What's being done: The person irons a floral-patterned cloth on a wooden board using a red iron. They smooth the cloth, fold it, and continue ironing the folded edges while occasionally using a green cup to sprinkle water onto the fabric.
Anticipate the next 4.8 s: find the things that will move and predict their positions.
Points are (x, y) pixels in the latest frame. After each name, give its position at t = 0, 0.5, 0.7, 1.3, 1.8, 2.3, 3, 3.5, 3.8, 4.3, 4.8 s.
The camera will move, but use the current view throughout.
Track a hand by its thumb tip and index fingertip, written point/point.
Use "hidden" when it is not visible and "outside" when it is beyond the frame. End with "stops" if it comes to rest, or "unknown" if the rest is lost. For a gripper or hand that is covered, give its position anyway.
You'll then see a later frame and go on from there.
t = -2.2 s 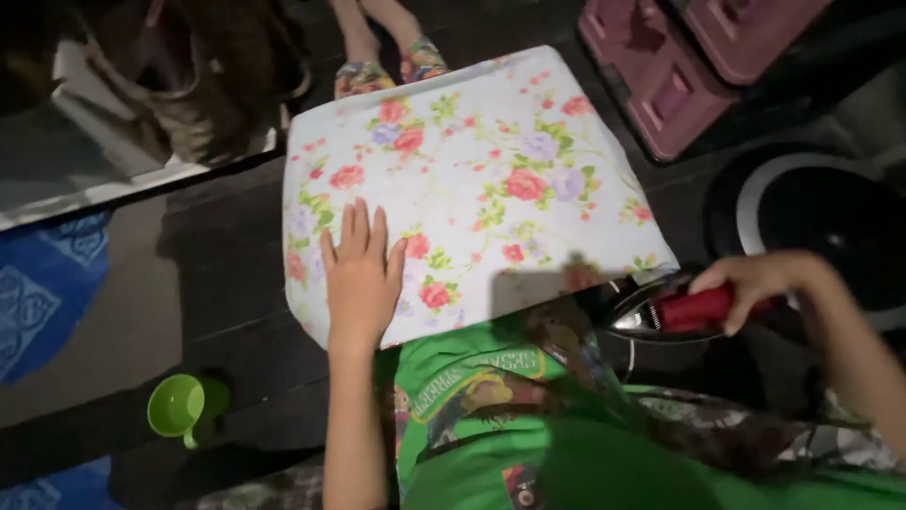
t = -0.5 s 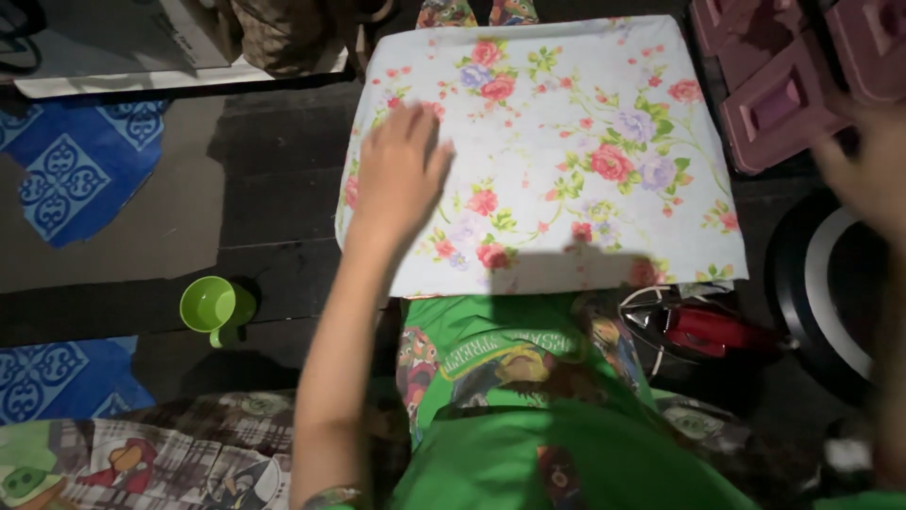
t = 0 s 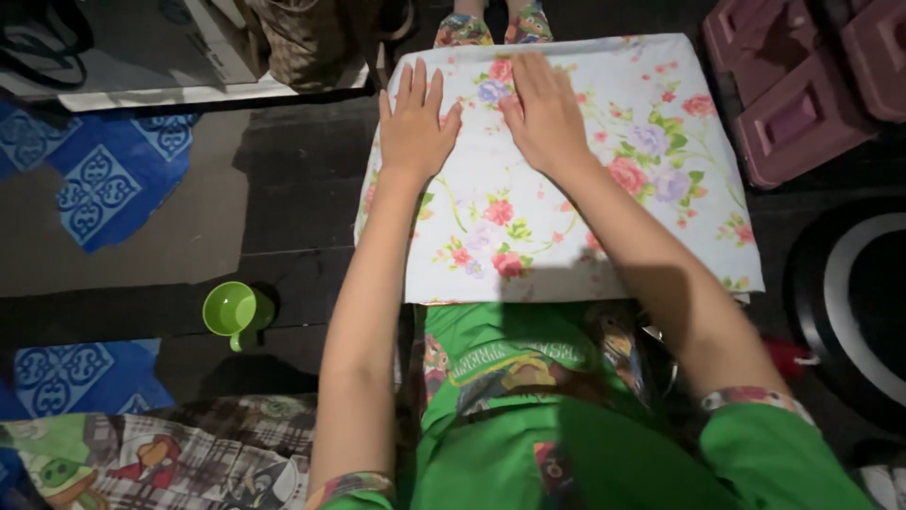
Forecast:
left hand: (457, 107)/(439, 72) (492, 107)/(488, 75) (492, 109)/(490, 75) (555, 108)/(549, 72) (535, 95)/(531, 64) (450, 89)/(436, 58) (384, 82)/(380, 115) (378, 82)/(382, 103) (375, 63)/(381, 94) (386, 42)/(384, 66) (383, 56)/(379, 70)
right hand: (503, 93)/(513, 56) (498, 105)/(509, 71) (499, 106)/(508, 72) (562, 106)/(566, 68) (596, 103)/(599, 65) stops

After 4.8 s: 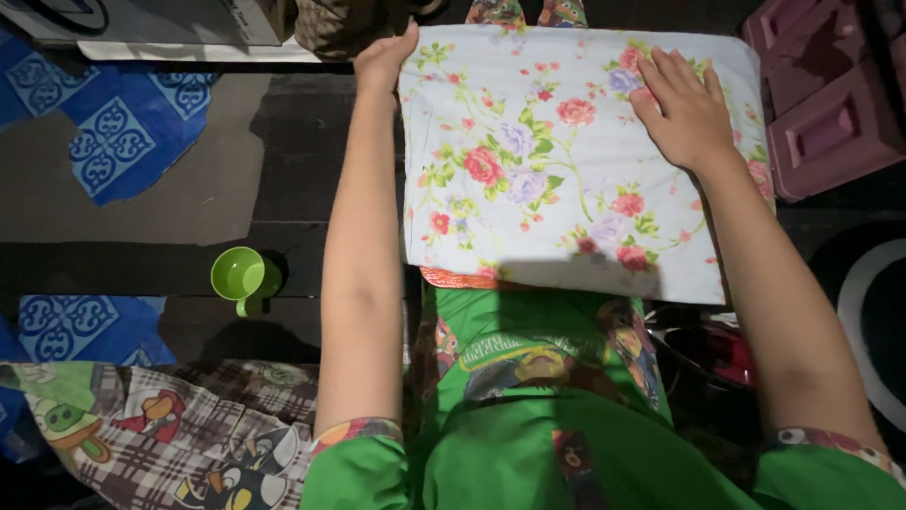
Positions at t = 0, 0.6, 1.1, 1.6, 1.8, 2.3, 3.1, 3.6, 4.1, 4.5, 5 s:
left hand: (420, 29)/(413, 44) (395, 67)/(414, 96) (405, 94)/(405, 121) (397, 115)/(399, 127) (391, 122)/(391, 138) (422, 180)/(407, 196) (405, 262)/(393, 240) (365, 222)/(378, 211) (607, 86)/(599, 49) (550, 73)/(546, 45) (481, 70)/(468, 35)

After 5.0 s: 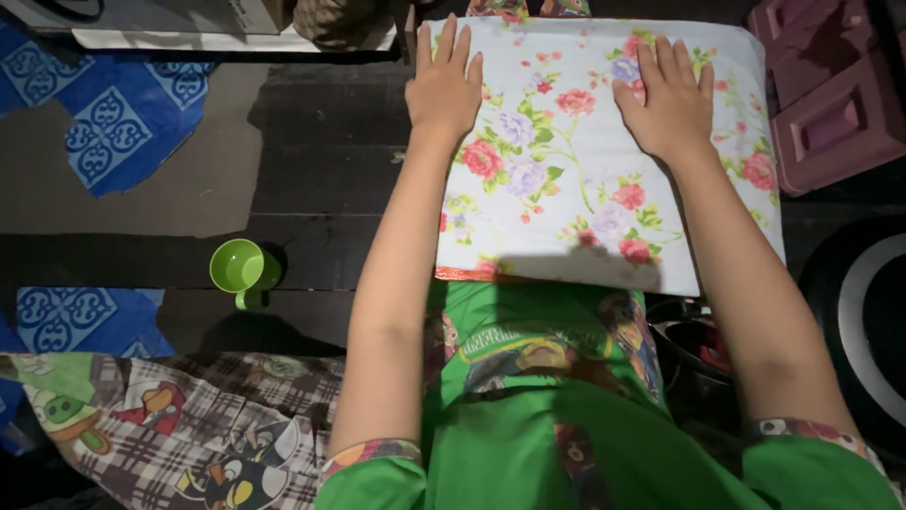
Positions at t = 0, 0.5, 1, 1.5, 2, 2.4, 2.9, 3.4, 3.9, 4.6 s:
red iron: (719, 351) (719, 351) (719, 351) (722, 348) (757, 363) (696, 308) (576, 198) (553, 189) (520, 210) (513, 219)
left hand: (478, 60)/(465, 23) (476, 62)/(463, 25) (473, 66)/(459, 29) (470, 65)/(458, 30) (470, 66)/(458, 31) (472, 67)/(458, 30) (467, 63)/(458, 31) (432, 78)/(419, 47) (430, 77)/(409, 49) (429, 78)/(408, 49)
right hand: (617, 82)/(640, 42) (867, 104)/(867, 85) (739, 368)/(728, 323) (720, 378)/(715, 362) (794, 402)/(770, 378) unknown

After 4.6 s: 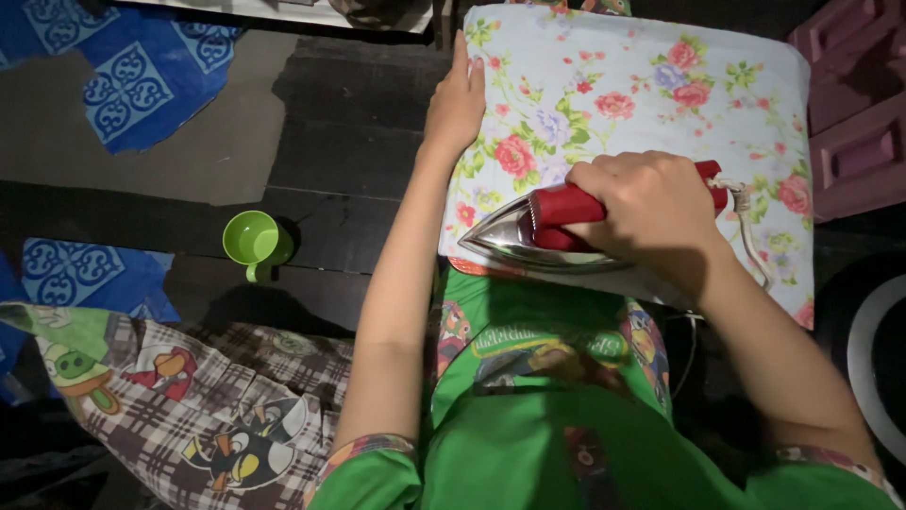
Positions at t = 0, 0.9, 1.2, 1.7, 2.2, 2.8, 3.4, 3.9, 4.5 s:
red iron: (589, 218) (624, 236) (620, 235) (579, 235) stops
left hand: (479, 62)/(460, 31) (438, 124)/(439, 120) (416, 143)/(413, 181) (437, 233)/(434, 221) (416, 225)/(413, 216) (410, 248)/(414, 211) stops
right hand: (562, 214)/(597, 200) (606, 221)/(630, 219) (602, 223)/(624, 225) (549, 230)/(577, 213) (550, 234)/(573, 214) stops

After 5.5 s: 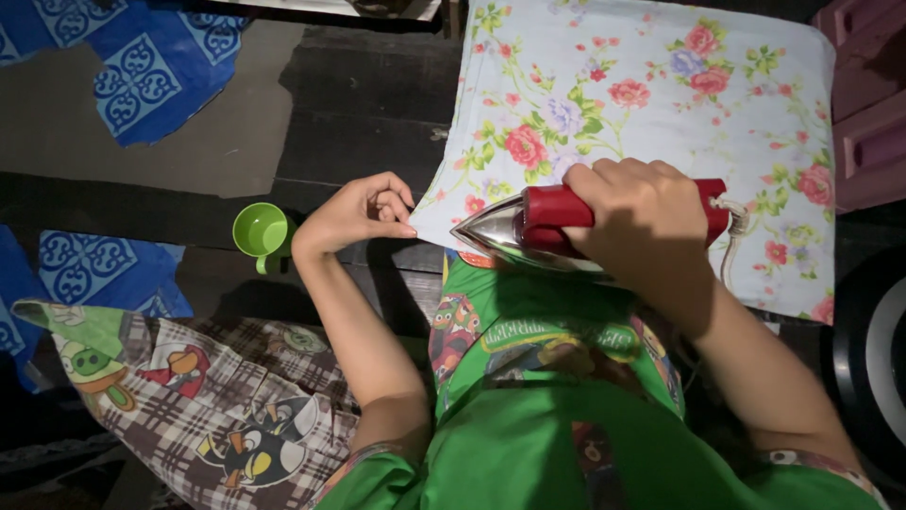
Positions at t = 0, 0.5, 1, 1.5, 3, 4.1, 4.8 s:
red iron: (585, 222) (598, 229) (572, 188) (575, 176) (582, 144) (581, 137) (598, 130)
left hand: (414, 239)/(415, 206) (415, 240)/(415, 206) (416, 234)/(417, 206) (413, 189)/(403, 188) (529, 226)/(503, 220) (535, 211)/(509, 215) (529, 211)/(506, 213)
right hand: (565, 218)/(585, 203) (591, 230)/(609, 207) (552, 168)/(568, 155) (561, 154)/(575, 141) (550, 124)/(585, 101) (568, 102)/(599, 64) (589, 92)/(623, 57)

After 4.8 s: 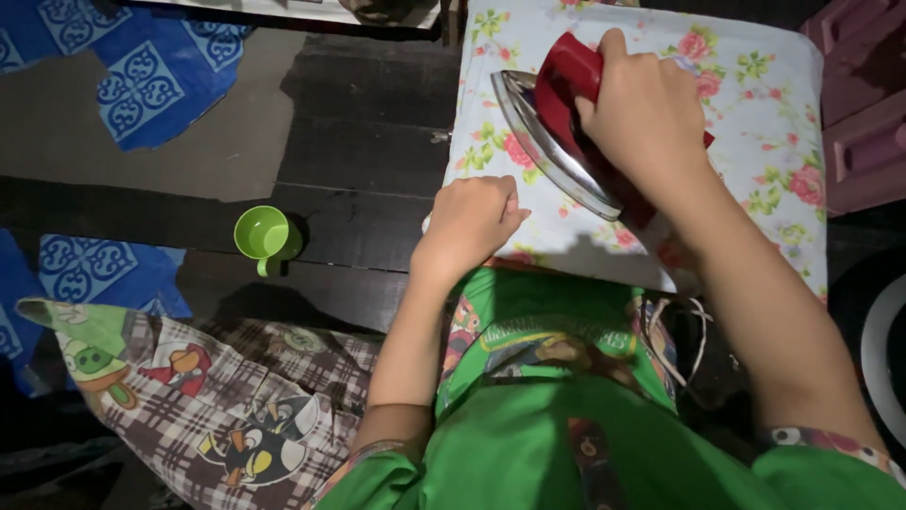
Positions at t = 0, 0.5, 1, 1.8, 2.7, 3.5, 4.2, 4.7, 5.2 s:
red iron: (592, 133) (588, 138) (602, 120) (598, 111) (603, 102) (605, 98) (608, 93) (610, 83) (605, 100)
left hand: (525, 213)/(503, 215) (523, 146)/(502, 124) (534, 165)/(492, 122) (533, 167)/(492, 123) (534, 165)/(493, 122) (535, 165)/(496, 120) (531, 162)/(493, 119) (531, 161)/(492, 120) (533, 161)/(484, 120)
right hand: (582, 97)/(615, 62) (583, 104)/(609, 66) (597, 85)/(625, 52) (592, 75)/(616, 43) (595, 67)/(611, 36) (596, 61)/(613, 31) (596, 58)/(620, 27) (601, 45)/(635, 11) (601, 70)/(618, 38)

